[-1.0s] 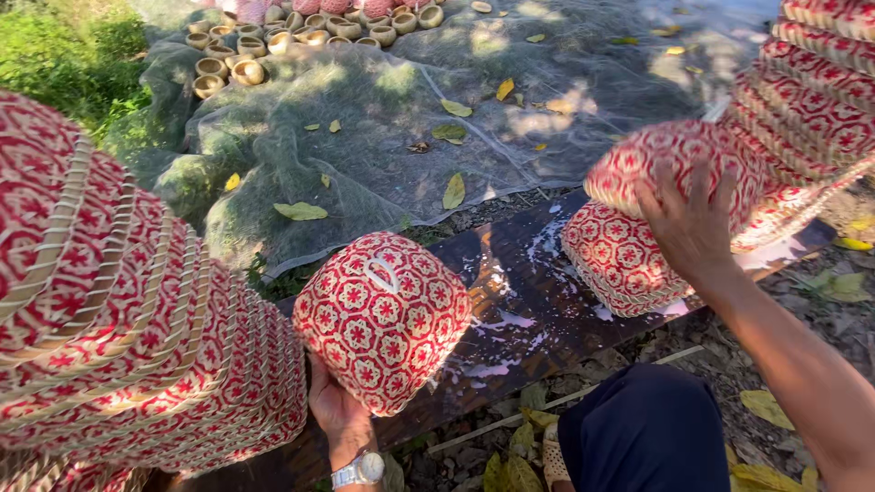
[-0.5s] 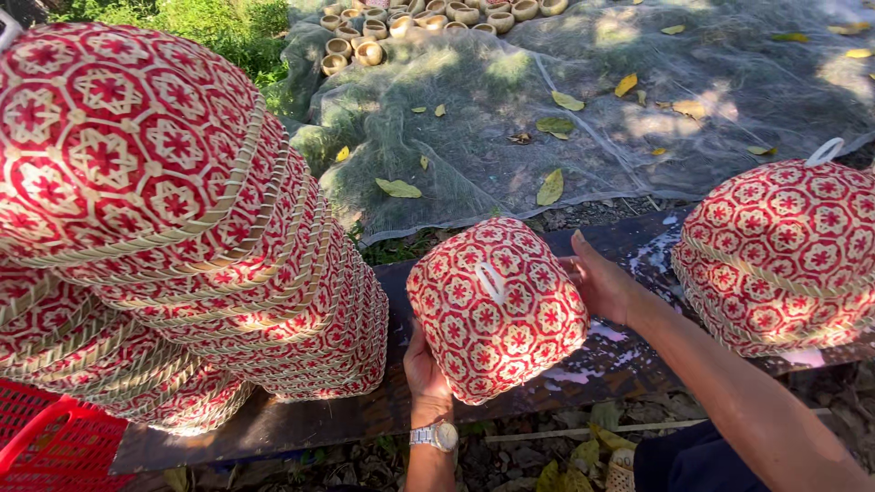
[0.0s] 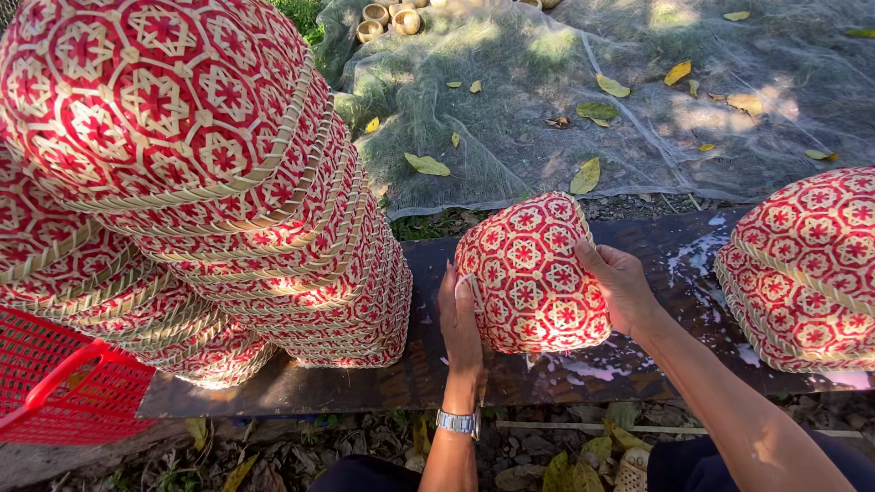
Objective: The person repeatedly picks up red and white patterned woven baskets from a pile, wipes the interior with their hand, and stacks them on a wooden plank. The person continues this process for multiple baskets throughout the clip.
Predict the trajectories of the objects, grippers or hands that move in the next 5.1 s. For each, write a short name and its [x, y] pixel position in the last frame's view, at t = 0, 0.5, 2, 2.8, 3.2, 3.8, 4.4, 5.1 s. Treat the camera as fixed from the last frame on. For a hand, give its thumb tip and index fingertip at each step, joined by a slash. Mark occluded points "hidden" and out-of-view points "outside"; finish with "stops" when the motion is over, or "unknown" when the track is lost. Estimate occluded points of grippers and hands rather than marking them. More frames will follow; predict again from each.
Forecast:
red and white woven basket with loop: [533, 273] [490, 287] [510, 330] [593, 28] outside [90, 4] [90, 0] [126, 23]
left hand: [459, 288]/[452, 264] [436, 323]/[458, 295] [443, 345]/[468, 317] [607, 70]/outside outside outside outside outside
right hand: [582, 244]/[570, 255] [503, 335]/[487, 305] [476, 395]/[464, 323] [726, 140]/[685, 86] outside [241, 55]/[278, 7] [197, 72]/outside [251, 110]/outside

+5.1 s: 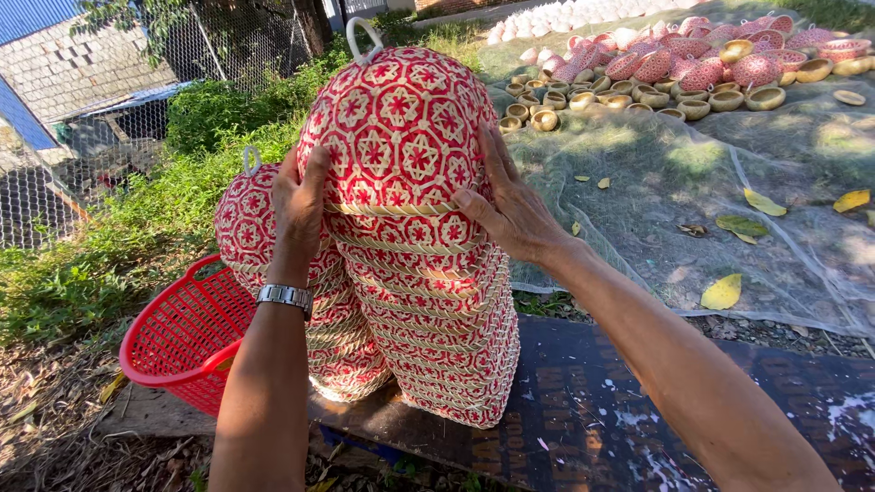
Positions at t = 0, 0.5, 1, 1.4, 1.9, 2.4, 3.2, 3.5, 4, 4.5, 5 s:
red and white woven basket with loop: outside outside outside outside outside [658, 336] [691, 339] [621, 370] [640, 425] [686, 356] outside
left hand: [322, 138]/[322, 139] [440, 295]/[417, 256] [719, 396]/[726, 375] [787, 461]/[792, 448] [663, 348]/[678, 354] [576, 363]/[594, 349] [575, 348]/[587, 336] [550, 363]/[580, 345] [583, 403]/[595, 382] [580, 319]/[620, 305] [742, 178]/[626, 48]
right hand: [460, 195]/[484, 120] outside outside outside outside [805, 337]/[817, 301] [723, 387]/[719, 380] [662, 421]/[614, 405] [634, 459]/[587, 387] [750, 381]/[689, 363] outside

